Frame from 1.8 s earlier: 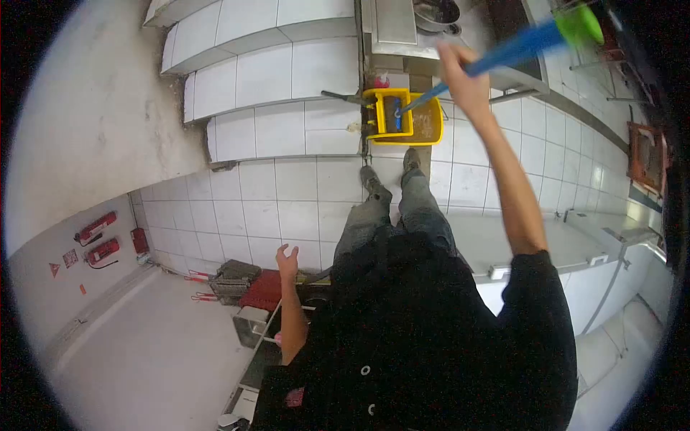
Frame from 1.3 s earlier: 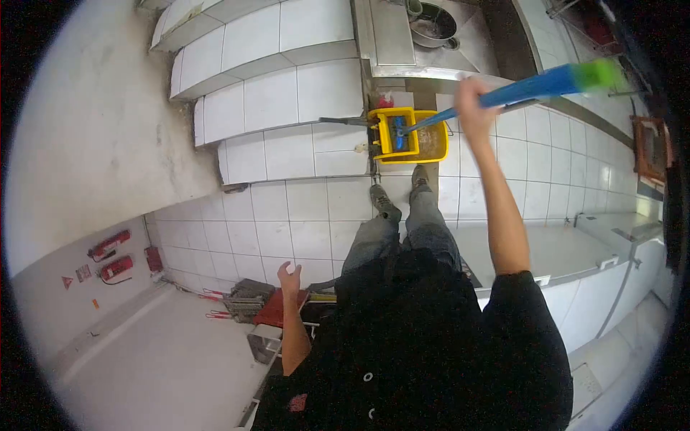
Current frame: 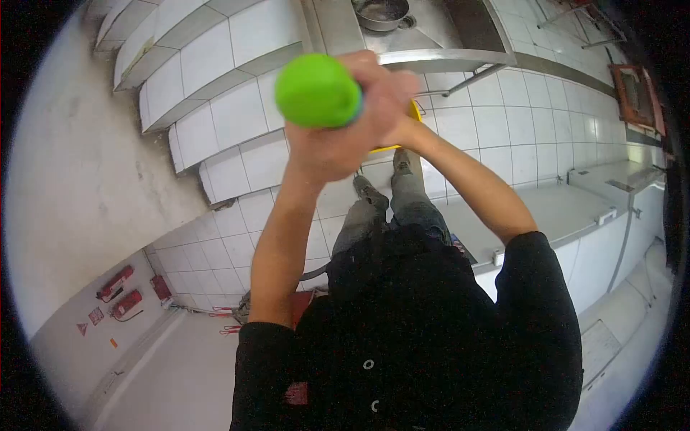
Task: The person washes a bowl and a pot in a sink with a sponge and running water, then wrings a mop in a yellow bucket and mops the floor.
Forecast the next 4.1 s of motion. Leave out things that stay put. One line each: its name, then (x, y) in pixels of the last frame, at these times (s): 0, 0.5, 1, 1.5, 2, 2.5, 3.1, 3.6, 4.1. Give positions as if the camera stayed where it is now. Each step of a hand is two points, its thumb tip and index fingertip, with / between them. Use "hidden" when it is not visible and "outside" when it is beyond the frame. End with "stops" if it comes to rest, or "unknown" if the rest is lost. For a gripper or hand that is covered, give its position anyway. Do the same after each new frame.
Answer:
mop with blue handle and grey head: (340, 102) (415, 79) (339, 34) (464, 84) (472, 82) (590, 44) hidden hidden outside
left hand: (404, 100)/(397, 82) (514, 82)/(494, 65) (371, 9)/(365, 23) unknown
right hand: (331, 127)/(343, 126) (398, 77)/(412, 97) (402, 77)/(405, 49) (526, 207)/(521, 207) (580, 210)/(576, 210) (560, 133)/(558, 130) (578, 157)/(575, 160) (592, 57)/(591, 58) (538, 21)/(529, 10)

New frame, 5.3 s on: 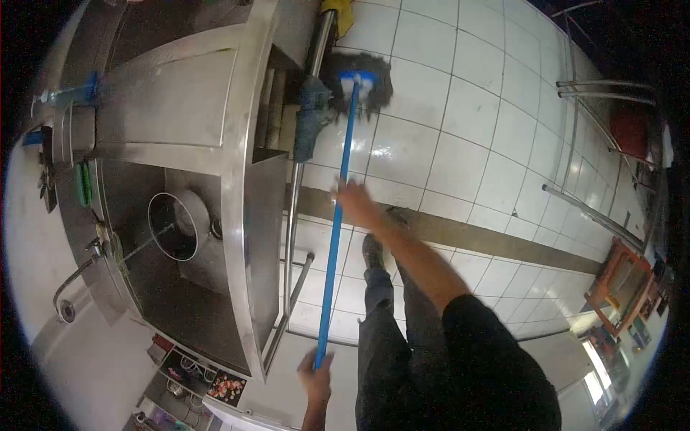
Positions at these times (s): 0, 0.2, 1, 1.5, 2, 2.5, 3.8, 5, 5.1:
mop with blue handle and grey head: (342, 183) (359, 128) (374, 268) (475, 156) (451, 207) (427, 258) (376, 270) (360, 270) (347, 293)
left hand: (329, 356)/(324, 352) (352, 253)/(353, 247) outside (432, 266)/(429, 268) (377, 370)/(383, 370) (355, 422)/(357, 424) outside (355, 418)/(358, 420) outside
right hand: (340, 206)/(332, 192) (367, 143)/(354, 132) (347, 379)/(346, 375) (445, 186)/(449, 182) (421, 285)/(422, 283) (395, 342)/(393, 336) (365, 392)/(361, 388) (368, 381)/(347, 379) (351, 396)/(334, 394)

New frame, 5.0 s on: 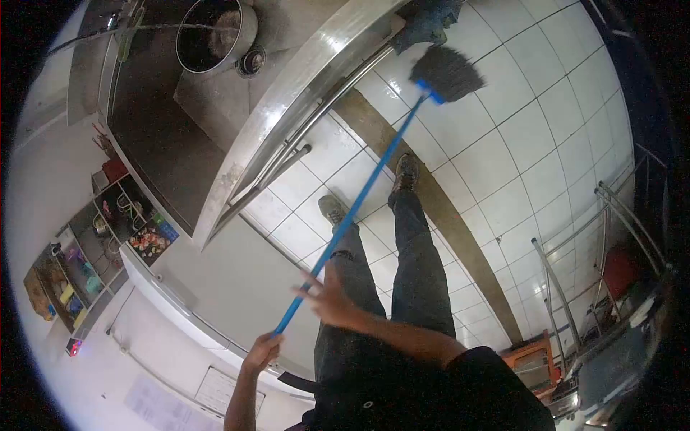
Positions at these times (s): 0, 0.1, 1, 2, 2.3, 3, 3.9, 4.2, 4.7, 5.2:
mop with blue handle and grey head: (372, 181) (342, 196) (389, 232) (583, 64) (545, 86) (543, 90) (441, 240) (527, 229) (616, 207) (484, 278)
left hand: (280, 337)/(281, 341) (258, 348)/(253, 353) (321, 332)/(317, 340) (370, 68)/(325, 21) (369, 69)/(332, 33) (379, 78)/(328, 30) (357, 84)/(334, 27) (343, 79)/(309, 21) (305, 59)/(279, 15) (302, 50)/(259, 19)
right hand: (317, 301)/(298, 288) (290, 310)/(273, 300) (362, 255)/(377, 237) (576, 65)/(576, 68) (486, 161)/(504, 154) (499, 194)/(509, 188) (340, 350)/(342, 349) (449, 314)/(443, 316) (602, 224)/(607, 220) (419, 371)/(423, 369)

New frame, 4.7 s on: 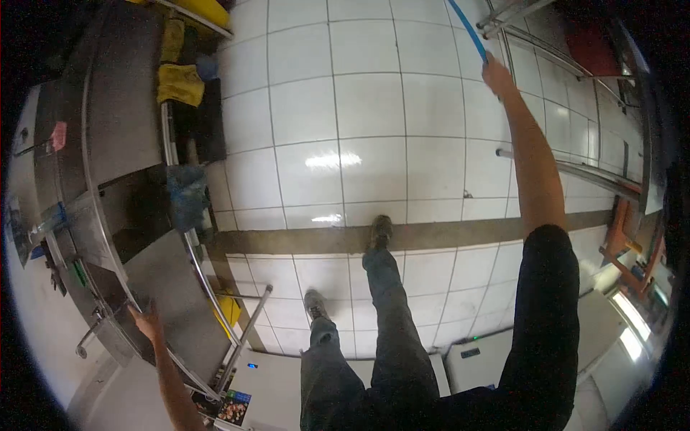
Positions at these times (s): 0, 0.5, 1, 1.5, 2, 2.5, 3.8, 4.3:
mop with blue handle and grey head: (468, 27) (469, 254) (496, 238) (487, 55) (458, 106) (410, 339) outside (149, 410)
left hand: (150, 303)/(127, 302) (148, 300)/(130, 302) (147, 291)/(135, 295) (150, 293)/(135, 300) (160, 308)/(134, 309) (311, 427)/(302, 421) (248, 416)/(250, 413) (220, 405)/(222, 402)
right hand: (486, 62)/(486, 51) (466, 394)/(475, 387) (506, 369)/(503, 382) (508, 113)/(510, 108) (477, 223)/(487, 201) (414, 419)/(425, 409) unknown

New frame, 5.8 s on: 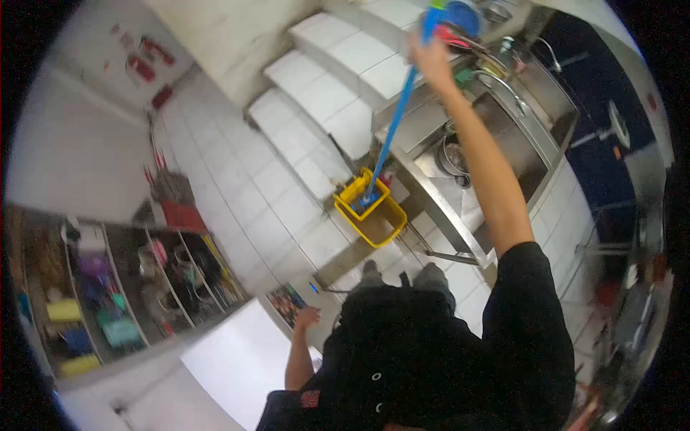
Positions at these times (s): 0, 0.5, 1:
mop with blue handle and grey head: (401, 106) (361, 114) (361, 114)
left hand: (317, 310)/(318, 308) (334, 195)/(330, 190) (409, 136)/(390, 124)
right hand: (406, 44)/(411, 56) (456, 336)/(458, 333) (433, 406)/(437, 403)

